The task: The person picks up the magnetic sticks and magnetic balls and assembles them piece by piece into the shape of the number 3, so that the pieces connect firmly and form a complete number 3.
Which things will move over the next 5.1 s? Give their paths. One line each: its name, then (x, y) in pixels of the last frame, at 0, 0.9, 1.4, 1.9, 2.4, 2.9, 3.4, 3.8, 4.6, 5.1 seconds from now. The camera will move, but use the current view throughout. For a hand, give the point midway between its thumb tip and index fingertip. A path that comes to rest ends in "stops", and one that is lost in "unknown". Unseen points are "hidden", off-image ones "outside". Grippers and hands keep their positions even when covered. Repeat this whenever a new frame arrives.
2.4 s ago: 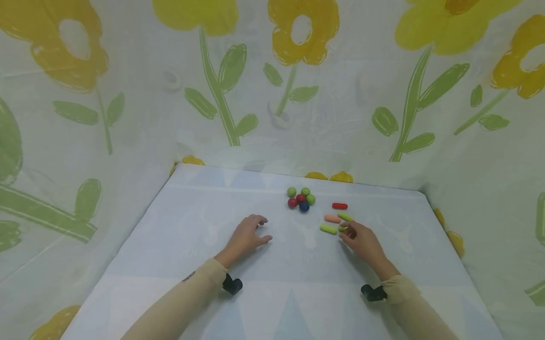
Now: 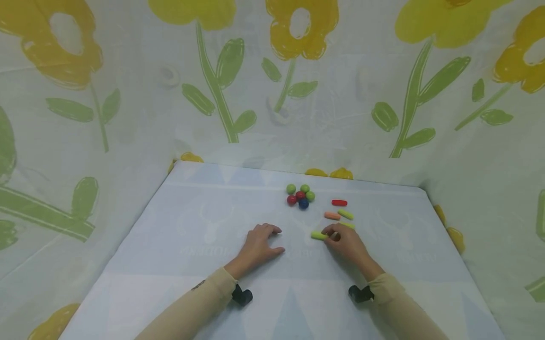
yellow-green magnetic stick: (319, 236) (310, 243) (304, 246) (298, 248) stops
left hand: (281, 242) (286, 245) (289, 246) stops
right hand: (323, 239) (314, 245) (308, 248) (303, 250) (300, 250) (300, 251) (301, 250) (304, 245) (308, 216) (304, 206)

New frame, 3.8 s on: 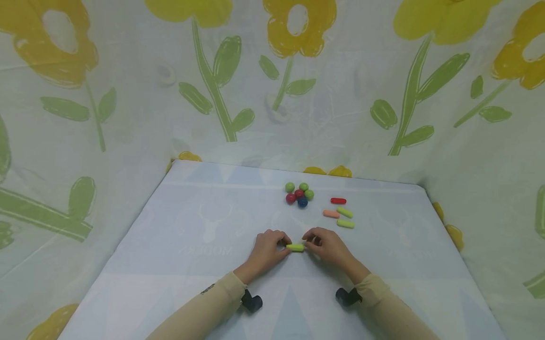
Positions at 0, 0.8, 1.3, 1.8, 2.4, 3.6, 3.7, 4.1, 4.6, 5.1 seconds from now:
dark blue magnetic ball: (302, 201) (302, 201) (302, 201) (303, 204) (304, 212) (312, 240) (312, 242) (311, 245) stops
right hand: (303, 243) (307, 214) (303, 205) (301, 204) (302, 213) (311, 242) (311, 243) (310, 246) stops

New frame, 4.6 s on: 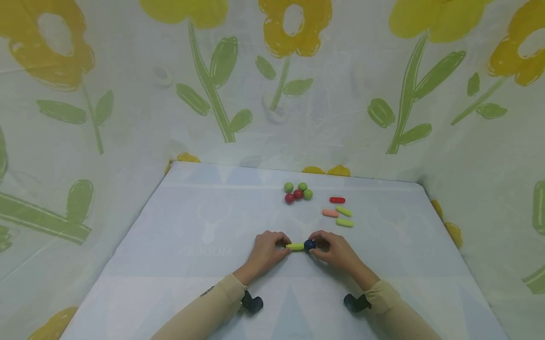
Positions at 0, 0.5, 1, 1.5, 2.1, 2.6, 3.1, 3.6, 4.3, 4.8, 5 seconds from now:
left hand: (290, 248) (289, 247) (289, 247) (288, 243) (280, 236) (278, 228) (280, 221) (280, 212) (282, 203) (285, 200) (287, 199)

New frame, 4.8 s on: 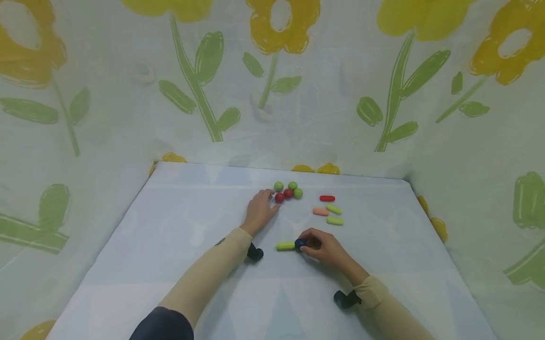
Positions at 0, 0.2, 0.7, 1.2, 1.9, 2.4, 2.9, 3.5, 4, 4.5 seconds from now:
red magnetic ball: (279, 198) (279, 198) (280, 197) (279, 199) (278, 203) (275, 209) (273, 216) (271, 228) (271, 235) (272, 239)
left hand: (275, 200) (277, 199) (281, 199) (281, 201) (278, 204) (275, 210) (273, 217) (271, 228) (271, 236) (271, 240)

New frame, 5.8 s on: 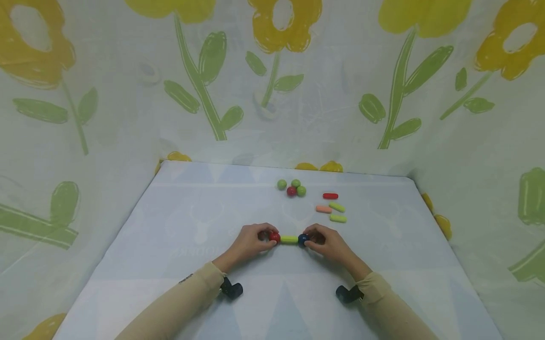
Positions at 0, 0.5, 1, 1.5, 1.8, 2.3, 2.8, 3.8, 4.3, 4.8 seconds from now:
right hand: (303, 240) (303, 240) (304, 240) (304, 240) (304, 240) (305, 240) (307, 239) (335, 219) (333, 219) (329, 223)

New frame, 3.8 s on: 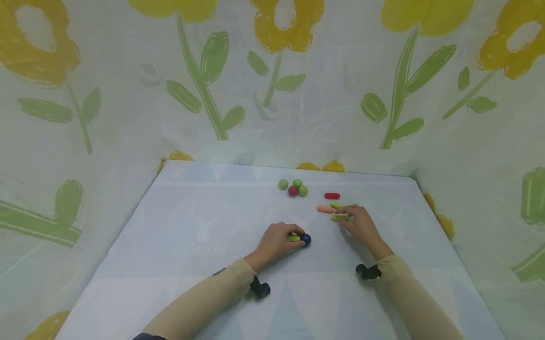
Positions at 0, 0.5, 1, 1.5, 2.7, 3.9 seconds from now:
yellow-green magnetic stick: (339, 218) (337, 219) (332, 221) (320, 224) (313, 223) (306, 224)
right hand: (337, 218) (335, 219) (330, 222) (318, 226) (312, 224) (305, 223)

